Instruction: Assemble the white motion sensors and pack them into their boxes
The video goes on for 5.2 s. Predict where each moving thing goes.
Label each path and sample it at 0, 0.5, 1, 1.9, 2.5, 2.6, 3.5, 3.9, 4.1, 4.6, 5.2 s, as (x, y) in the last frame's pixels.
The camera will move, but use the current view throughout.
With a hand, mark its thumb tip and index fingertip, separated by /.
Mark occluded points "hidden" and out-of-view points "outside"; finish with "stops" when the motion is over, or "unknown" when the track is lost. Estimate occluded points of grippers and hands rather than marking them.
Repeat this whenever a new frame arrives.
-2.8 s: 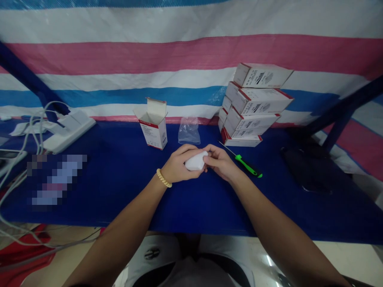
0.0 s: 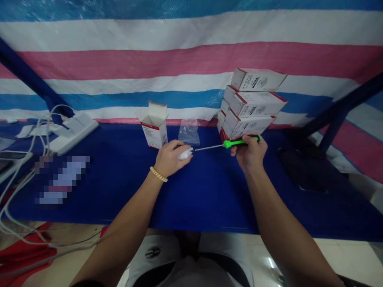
green and black screwdriver: (230, 143) (225, 143) (220, 144) (218, 148) stops
left hand: (192, 154)/(190, 147) (188, 152)/(187, 146) (184, 151)/(184, 147) stops
right hand: (241, 136)/(246, 136) (233, 133)/(243, 134) (235, 135)/(234, 138) (234, 135)/(236, 151) (231, 138)/(233, 153) (234, 137)/(231, 151) (231, 138)/(231, 148) (237, 136)/(228, 147) (231, 137)/(232, 148) (231, 140)/(229, 143) (233, 135)/(232, 150)

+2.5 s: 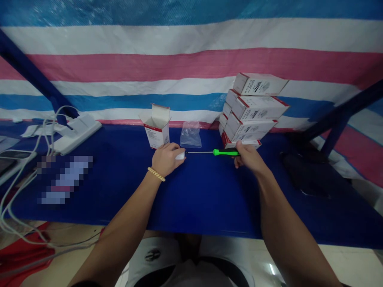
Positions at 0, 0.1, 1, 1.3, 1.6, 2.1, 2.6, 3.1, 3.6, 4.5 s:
white motion sensor: (180, 155) (180, 156) (179, 156) (179, 156) (179, 156) (180, 156) (180, 155) (189, 159) stops
green and black screwdriver: (219, 152) (219, 153) (218, 149) (219, 150) (218, 149) (219, 149) (221, 150) (237, 140) (221, 149) (220, 151)
left hand: (185, 155)/(184, 151) (185, 155)/(184, 151) (184, 156)/(184, 151) (184, 156)/(185, 151) (184, 156)/(185, 151) (184, 156)/(185, 151) (185, 155)/(185, 151) (197, 165)/(195, 153) (190, 167)/(193, 150) (191, 160)/(190, 146)
right hand: (233, 141)/(234, 156) (237, 140)/(233, 153) (234, 141)/(233, 151) (239, 139)/(230, 149) (234, 140)/(234, 150) (233, 143)/(231, 146) (235, 138)/(234, 153) (248, 135)/(250, 140) (218, 156)/(226, 151) unknown

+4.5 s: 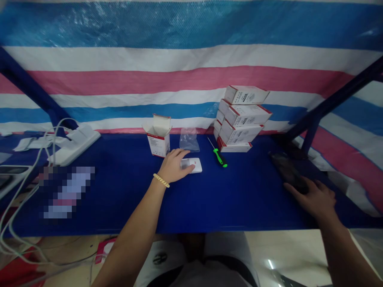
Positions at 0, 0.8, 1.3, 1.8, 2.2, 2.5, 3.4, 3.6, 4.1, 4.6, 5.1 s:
white motion sensor: (191, 165) (191, 165) (191, 165) (191, 165) (191, 165) (191, 165) (191, 165) (191, 165) (191, 166) (197, 164) (214, 145)
left hand: (192, 164)/(191, 151) (193, 163)/(191, 152) (193, 163)/(191, 152) (193, 162)/(191, 152) (194, 162)/(192, 153) (194, 162)/(191, 153) (194, 163)/(192, 153) (194, 167)/(192, 153) (187, 177)/(188, 154) (194, 172)/(195, 148) (191, 157)/(188, 149)

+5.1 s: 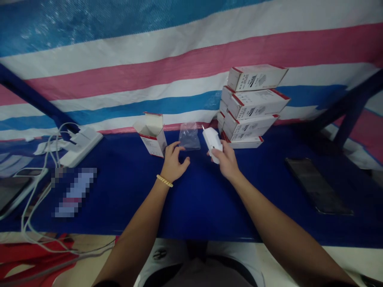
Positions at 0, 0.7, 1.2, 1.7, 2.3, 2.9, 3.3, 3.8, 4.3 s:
white motion sensor: (212, 143) (211, 161) (203, 165) (201, 164) (200, 158) (195, 156) (197, 154) (194, 155) (195, 157)
clear plastic bag: (190, 137) (187, 142) (190, 141) (191, 138) (191, 133) (184, 140) (196, 148) (192, 150) (192, 153)
left hand: (188, 157)/(185, 148) (181, 150)/(184, 148) (185, 156)/(189, 147) (190, 161)/(195, 150) (196, 164)/(198, 159) (198, 156)/(193, 148) (201, 163)/(196, 151) (198, 171)/(193, 148) (198, 165)/(192, 149)
right hand: (208, 149)/(211, 144) (210, 150)/(200, 153) (200, 160)/(202, 144) (197, 160)/(201, 142) (197, 160)/(201, 144) (192, 166)/(204, 139) (190, 170)/(200, 143) (194, 164)/(197, 149) (196, 169)/(197, 149)

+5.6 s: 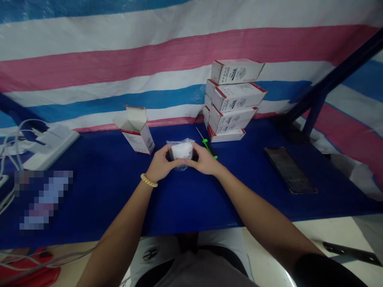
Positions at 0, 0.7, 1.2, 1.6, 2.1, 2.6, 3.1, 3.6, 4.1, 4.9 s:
left hand: (186, 161)/(180, 146) (186, 165)/(181, 149) (182, 165)/(183, 153) (183, 160)/(178, 145) (185, 160)/(174, 144) (178, 158)/(170, 145) (176, 153)/(166, 143) (181, 165)/(180, 151) (176, 159)/(181, 155) (177, 160)/(175, 154)
right hand: (182, 162)/(181, 146) (182, 160)/(180, 149) (182, 168)/(179, 149) (182, 161)/(182, 145) (184, 155)/(185, 140) (231, 162)/(233, 154) (280, 180)/(290, 169) (283, 180)/(298, 167) (287, 181)/(299, 177) (284, 183)/(289, 177)

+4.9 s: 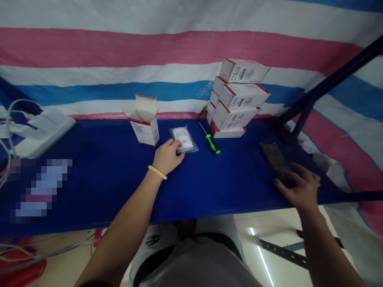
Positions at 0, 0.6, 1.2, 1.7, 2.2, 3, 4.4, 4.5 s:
right hand: (276, 177)/(281, 172) (283, 175)/(291, 172) (273, 175)/(282, 165) (271, 176)/(279, 164) (270, 176)/(276, 163) (270, 176)/(278, 164) (276, 173)/(286, 169) (275, 174)/(285, 168)

